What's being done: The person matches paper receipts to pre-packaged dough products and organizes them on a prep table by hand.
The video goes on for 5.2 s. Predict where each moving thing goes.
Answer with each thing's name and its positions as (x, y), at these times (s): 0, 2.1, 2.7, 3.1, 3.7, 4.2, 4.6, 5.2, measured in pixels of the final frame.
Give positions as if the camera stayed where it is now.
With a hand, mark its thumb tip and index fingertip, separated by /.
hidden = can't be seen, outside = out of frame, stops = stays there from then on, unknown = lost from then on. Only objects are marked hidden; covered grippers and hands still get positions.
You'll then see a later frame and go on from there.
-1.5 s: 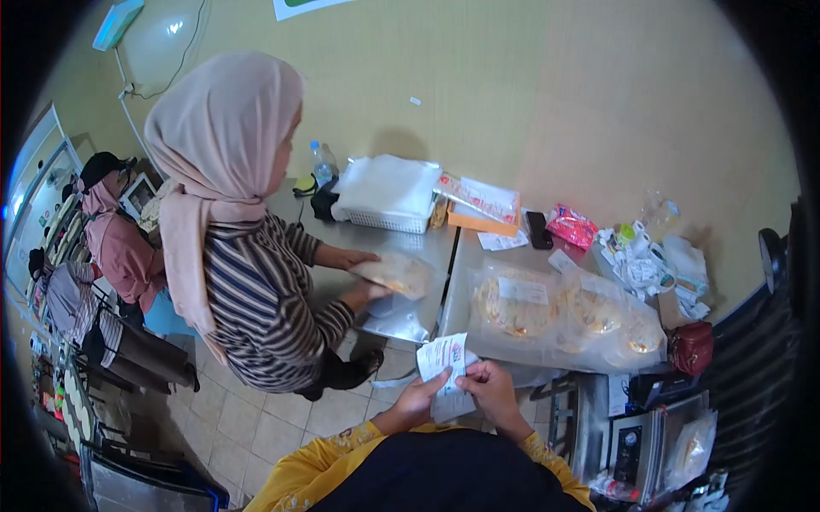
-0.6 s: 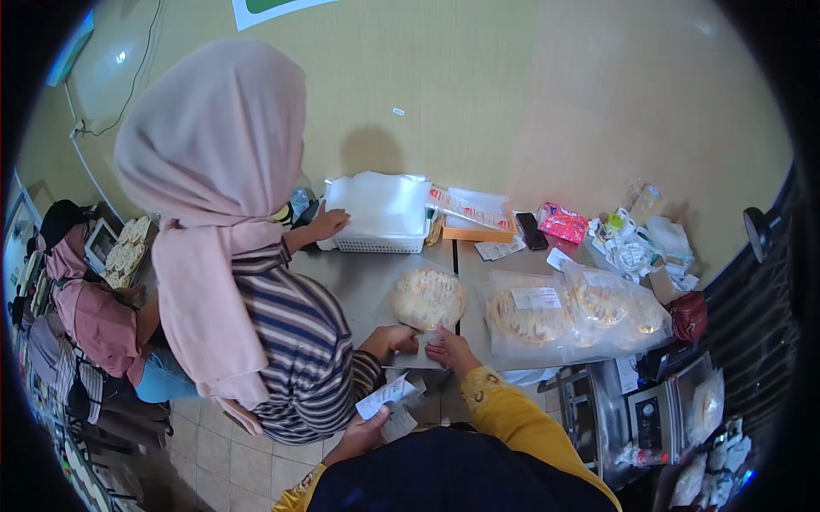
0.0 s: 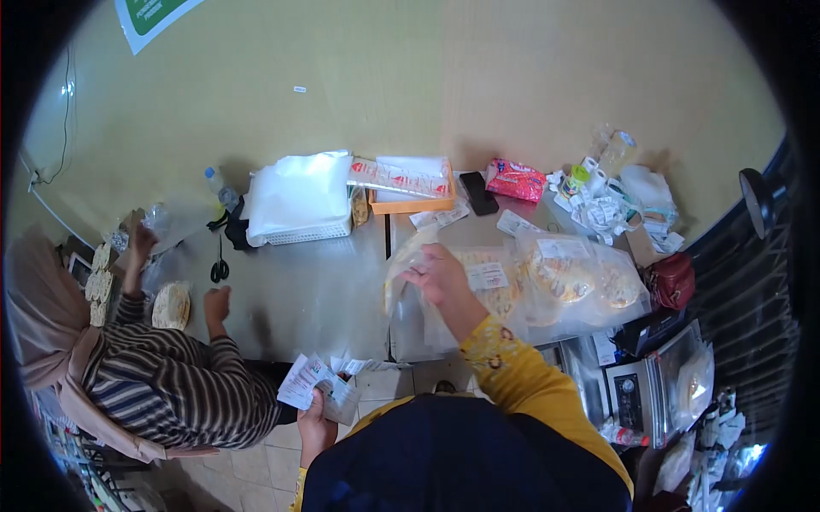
stack of printed paper labels with sticker strip: (318, 389) (351, 396) (382, 356) (354, 359) (327, 377) (328, 382) (351, 374) (359, 371)
pizza in clear plastic bag: (407, 266) hidden (477, 286) stops
white printed paper label: hidden hidden hidden hidden (368, 369) (505, 359) (494, 323) (488, 295)
left hand: (315, 390)/(317, 374) (344, 400)/(356, 387) (378, 356)/(393, 341) (356, 362)/(369, 351) (318, 373)/(343, 367) (315, 374)/(337, 373) (338, 367)/(361, 366) (344, 365)/(365, 359)
right hand: (427, 250)/(425, 246) (484, 230)/(480, 227) (414, 354)/(412, 339) (382, 362)/(385, 350) (384, 379)/(386, 374) (508, 373)/(509, 371) (502, 335)/(505, 334) (495, 304)/(494, 304)

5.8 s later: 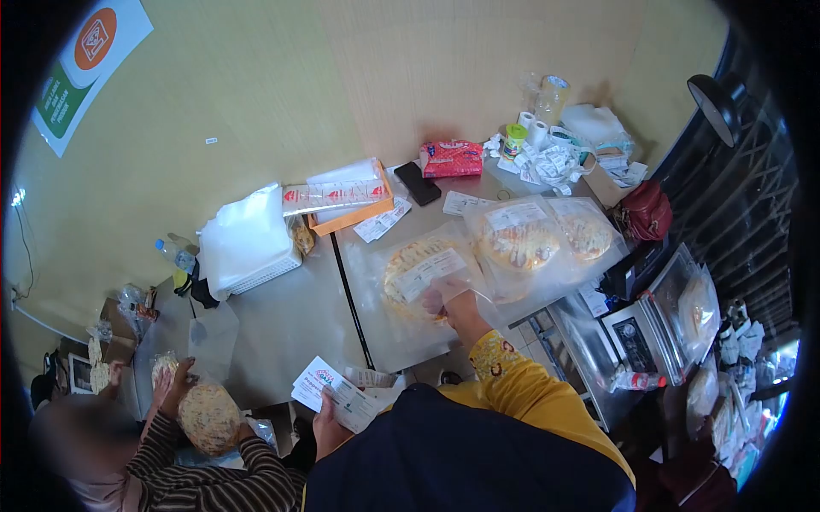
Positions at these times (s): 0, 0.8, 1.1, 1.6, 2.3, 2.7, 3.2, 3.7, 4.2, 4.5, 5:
stack of printed paper labels with sticker strip: (336, 394) (339, 387) (346, 389) (352, 386) (326, 385) (298, 417) (305, 424) (323, 398) (351, 377) (360, 370) (351, 405)
left hand: (319, 392)/(341, 379) (323, 383)/(348, 371) (329, 384)/(355, 370) (335, 381)/(358, 367) (305, 378)/(336, 358) (276, 412)/(302, 393) (287, 414)/(313, 401) (308, 394)/(334, 375) (330, 380)/(366, 354) (354, 376)/(377, 355) (337, 404)/(355, 387)
right hand: (434, 281)/(433, 287) (440, 308)/(429, 312) (447, 331)/(444, 346) (484, 312)/(493, 316) (387, 365)/(387, 354) (334, 399)/(330, 395) (336, 417)/(328, 413) (350, 399)/(350, 394) (366, 392)/(367, 386) (375, 387)/(379, 376) (367, 398)/(368, 392)

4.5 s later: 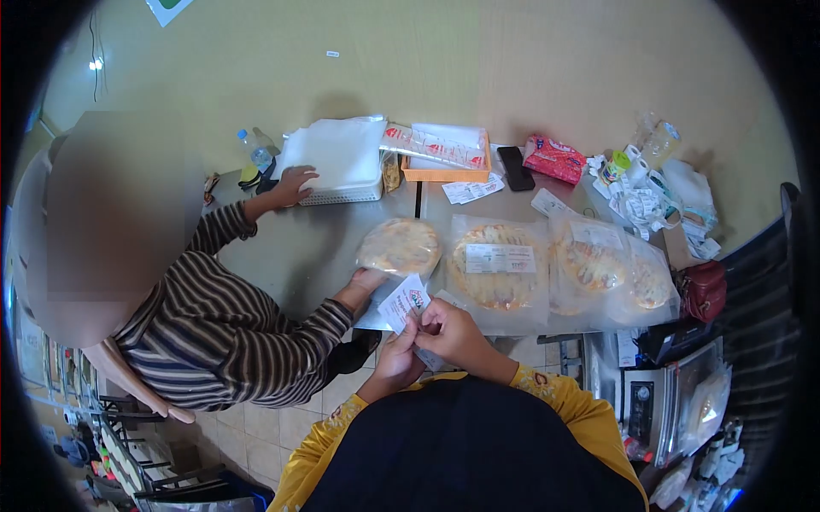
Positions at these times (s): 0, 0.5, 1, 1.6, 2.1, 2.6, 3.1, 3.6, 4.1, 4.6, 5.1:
stack of printed paper labels with sticker strip: (410, 314) (383, 345) (316, 360) (281, 368) (276, 370) (289, 366) (328, 348) (387, 304) (395, 323) (338, 349) (299, 346)
pizza in clear plastic bag: (400, 248) (400, 248) (400, 248) (400, 248) (403, 239) (400, 240) (472, 254) (501, 255) stops
white printed paper label: hidden hidden (371, 329) (399, 271) (409, 236) (402, 232) (450, 231) (509, 230) stops
left hand: (402, 317)/(430, 307) (370, 339)/(393, 330) (308, 356)/(324, 346) (273, 364)/(288, 358) (269, 362)/(284, 360) (280, 359)/(297, 356) (317, 340)/(336, 332) (377, 296)/(396, 283) (388, 311)/(411, 303) (329, 333)/(357, 333) (281, 336)/(321, 329)
right hand: (418, 336)/(426, 327) (401, 345)/(404, 340) (374, 329)/(378, 331) (389, 283)/(394, 284) (393, 241)/(398, 240) (393, 243)/(396, 237) (487, 232)/(480, 221) (527, 304)/(520, 309) (444, 325)/(440, 314) (374, 351)/(368, 344) (304, 368)/(307, 365)

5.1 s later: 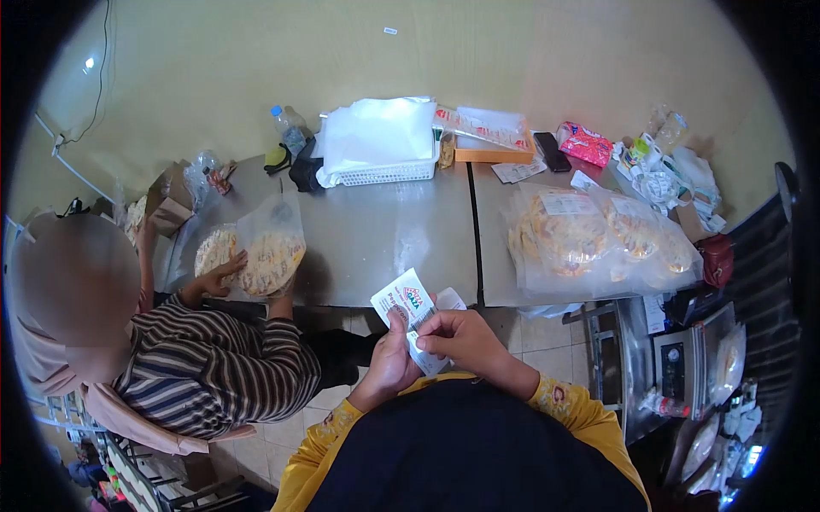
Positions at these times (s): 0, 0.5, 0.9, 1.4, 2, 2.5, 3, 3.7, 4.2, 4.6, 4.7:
stack of printed paper labels with sticker strip: (411, 320) (460, 298) (501, 283) (514, 270) (465, 285) (415, 314) (443, 328) (402, 361) (363, 361) (365, 354) (366, 352)
pizza in clear plastic bag: (270, 262) (270, 262) (270, 262) (270, 262) (270, 262) (270, 262) (270, 262) (270, 262) (270, 262) (470, 235) (470, 235)
white printed paper label: hidden hidden hidden hidden (502, 276) (460, 306) (461, 329) (452, 328) (456, 273) (475, 268) (465, 253)
left hand: (390, 311)/(431, 298) (443, 289)/(481, 281) (486, 273)/(513, 265) (508, 269)/(516, 260) (465, 283)/(478, 275) (421, 316)/(434, 302) (443, 325)/(454, 317) (399, 363)/(404, 359) (362, 367)/(370, 364) (363, 358)/(372, 354) (364, 356)/(372, 354)
right hand: (423, 344)/(424, 341) (468, 320)/(474, 312) (524, 291)/(527, 282) (536, 274)/(533, 268) (499, 291)/(499, 286) (462, 316)/(458, 303) (470, 332)/(467, 328) (444, 341)/(447, 344) (457, 286)/(455, 288) (478, 278)/(478, 278) (466, 265)/(467, 265)

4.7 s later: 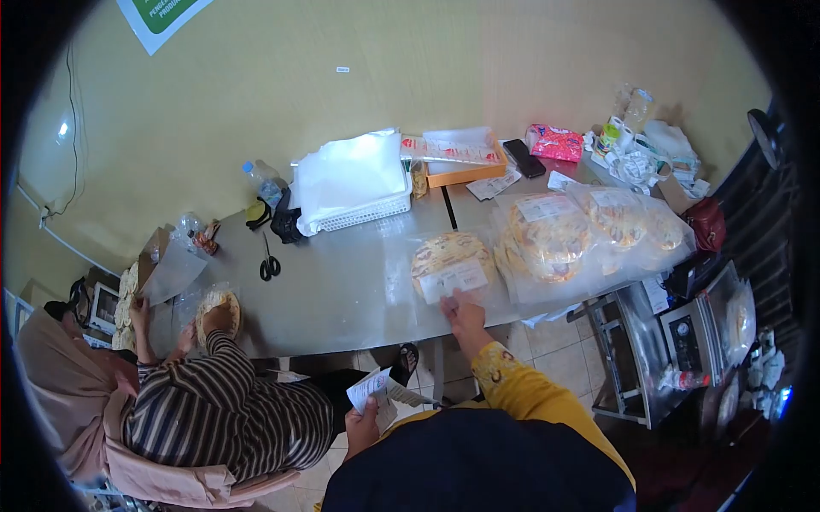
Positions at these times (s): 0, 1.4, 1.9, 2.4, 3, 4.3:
stack of printed paper labels with sticker strip: (373, 394) (410, 340) (492, 274) (573, 203) (564, 231) (420, 351)
pizza in clear plastic bag: (452, 266) (579, 210) (676, 204) (665, 216) (642, 182) (642, 182)
white printed paper label: (454, 280) hidden (679, 188) (682, 195) (692, 176) hidden
left hand: (371, 399)/(379, 394) (413, 348)/(416, 339) (498, 274)/(495, 280) (579, 199)/(567, 200) (563, 224)/(567, 225) (401, 351)/(435, 337)
right hand: (457, 291)/(458, 290) (600, 190)/(582, 190) (687, 203)/(678, 199) (691, 222)/(680, 224) (607, 240)/(603, 231) (428, 367)/(431, 367)

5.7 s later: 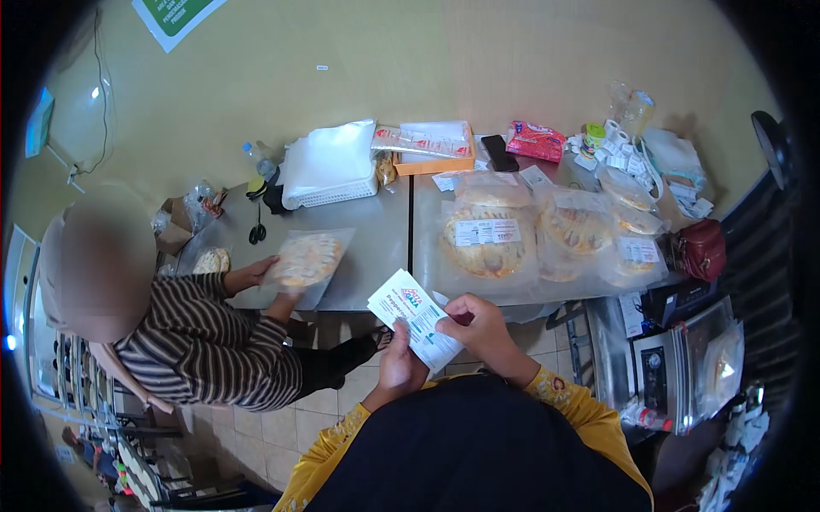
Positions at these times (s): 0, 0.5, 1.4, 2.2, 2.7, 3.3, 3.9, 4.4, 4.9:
stack of printed paper labels with sticker strip: (415, 320) (421, 340) (308, 346) (292, 341) (297, 330) (343, 305) (384, 271) (396, 267) (339, 294)
pizza in clear plastic bag: (307, 259) (307, 259) (307, 259) (354, 240) (347, 240) (564, 203) (589, 212) (581, 217) (581, 217)
white printed paper label: hidden hidden (365, 314) (392, 237) hidden hidden (585, 201) stops
left hand: (398, 320)/(423, 304) (417, 349)/(427, 337) (301, 348)/(317, 350) (284, 341)/(298, 348) (290, 329)/(305, 335) (333, 303)/(349, 301) (375, 269)/(388, 265) (386, 265)/(402, 260) (327, 289)/(352, 285)
right hand: (441, 325)/(447, 314) (448, 341)/(449, 337) (363, 319)/(367, 320) (381, 254)/(382, 248) (376, 221)/(375, 218) (584, 191)/(575, 186) (613, 228)/(603, 223) (605, 250)/(606, 250) (376, 310)/(375, 299)

